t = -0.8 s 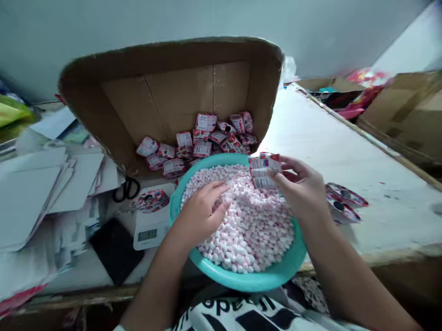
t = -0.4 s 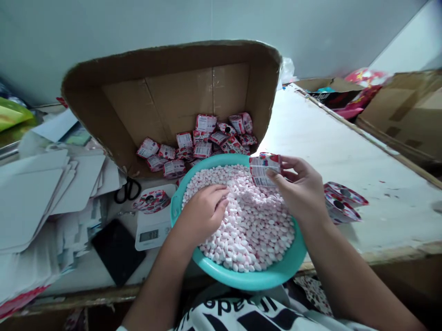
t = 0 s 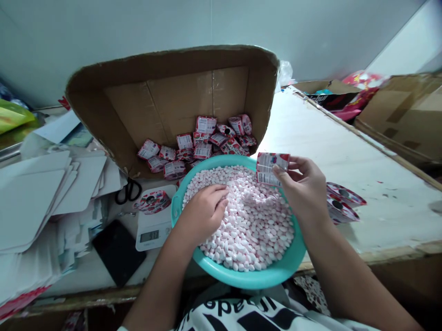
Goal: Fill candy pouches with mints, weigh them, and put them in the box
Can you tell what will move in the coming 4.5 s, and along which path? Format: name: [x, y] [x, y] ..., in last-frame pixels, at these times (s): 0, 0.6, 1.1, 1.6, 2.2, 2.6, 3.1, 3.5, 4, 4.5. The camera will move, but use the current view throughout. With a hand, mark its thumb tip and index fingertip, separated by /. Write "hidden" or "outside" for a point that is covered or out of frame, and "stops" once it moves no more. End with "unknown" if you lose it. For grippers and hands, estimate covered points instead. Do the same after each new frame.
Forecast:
red and white candy pouch: [272, 168] [292, 177] [288, 178] [290, 182] [287, 187] [293, 184] [240, 188] [227, 186] [222, 188] [225, 192]
left hand: [225, 200]/[230, 191] [226, 201]/[231, 191] [227, 201]/[232, 192] [227, 200]/[231, 192] [225, 199]/[232, 192] [226, 200]/[233, 192] [232, 203]/[227, 182] [220, 198]/[216, 181] [209, 199]/[211, 174] [210, 203]/[220, 182]
right hand: [272, 166]/[281, 161] [292, 179]/[307, 171] [291, 182]/[303, 171] [293, 187]/[302, 175] [293, 192]/[302, 178] [295, 190]/[303, 177] [243, 200]/[251, 187] [241, 233]/[232, 195] [250, 233]/[239, 209] [250, 215]/[243, 205]

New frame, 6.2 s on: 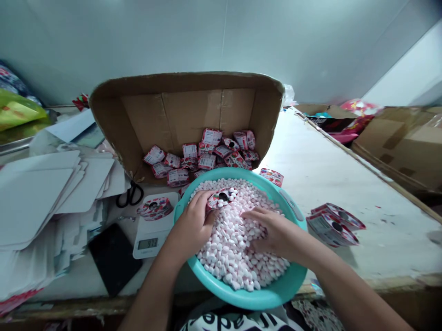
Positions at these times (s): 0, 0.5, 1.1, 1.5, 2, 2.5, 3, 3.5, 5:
handful of pink mints: hidden [246, 196] [226, 203] hidden hidden hidden hidden hidden hidden
right hand: [250, 243]/[240, 217] [243, 206]/[235, 198] [227, 214]/[218, 201] [234, 202]/[232, 205] [236, 198]/[232, 196] [231, 204]/[225, 204] [231, 198]/[228, 201] [228, 208]/[221, 212] [226, 199]/[222, 182]

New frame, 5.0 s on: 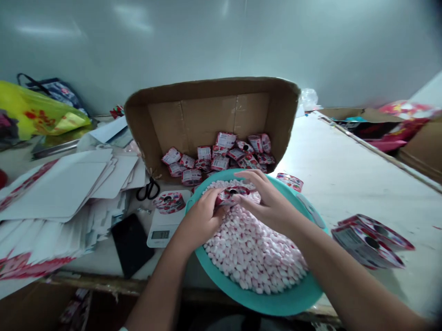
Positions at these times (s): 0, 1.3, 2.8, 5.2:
red and white candy pouch: [232, 196] [197, 191] [162, 206] [223, 205]
red and white candy pouch: [169, 201] [150, 180] [145, 177] [145, 179]
left hand: [226, 205]/[227, 189] [156, 188]/[148, 174] [151, 183]/[139, 168] [151, 184]/[137, 167]
right hand: [236, 194]/[233, 179] [200, 199]/[202, 180] [168, 217]/[154, 193] [203, 207]/[198, 195]

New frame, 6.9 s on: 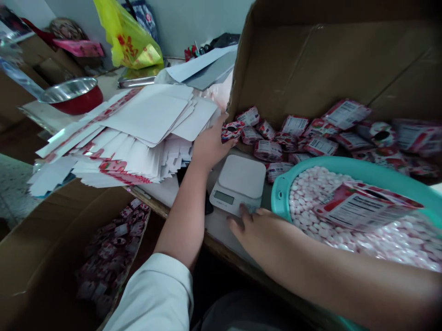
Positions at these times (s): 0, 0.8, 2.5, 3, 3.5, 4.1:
red and white candy pouch: [366, 206] [358, 204] [246, 165] stops
red and white candy pouch: [232, 131] [227, 125] [226, 115] [229, 123] [232, 128] [232, 128]
left hand: [233, 139]/[227, 115] [231, 134]/[223, 111] [233, 124]/[226, 115] [230, 129]/[227, 121] [232, 136]/[231, 127] [232, 136]/[233, 128]

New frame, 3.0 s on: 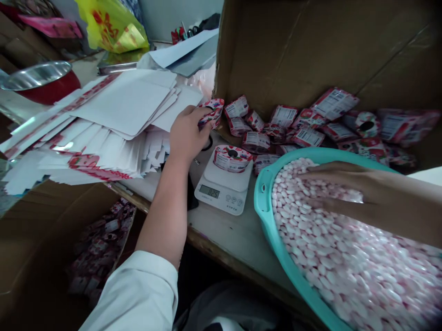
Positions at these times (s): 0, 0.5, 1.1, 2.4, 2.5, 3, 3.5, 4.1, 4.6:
left hand: [214, 120]/[211, 111] [216, 128]/[216, 118] stops

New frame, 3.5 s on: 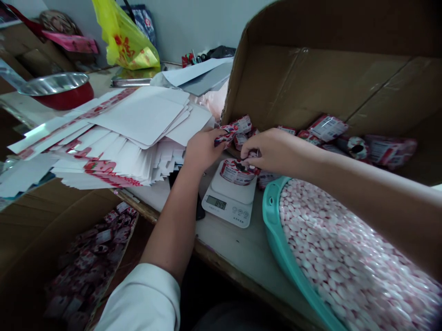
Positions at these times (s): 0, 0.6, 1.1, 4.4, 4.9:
red and white candy pouch: [225, 136] [225, 135] [227, 136] [234, 148] [234, 148]
left hand: [224, 143]/[226, 134] [224, 143]/[226, 134] [225, 144]/[227, 135] [225, 122]/[227, 114] [256, 156]/[256, 154]
right hand: [247, 159]/[245, 161] [258, 156]/[254, 163] [312, 207]/[297, 196] unknown

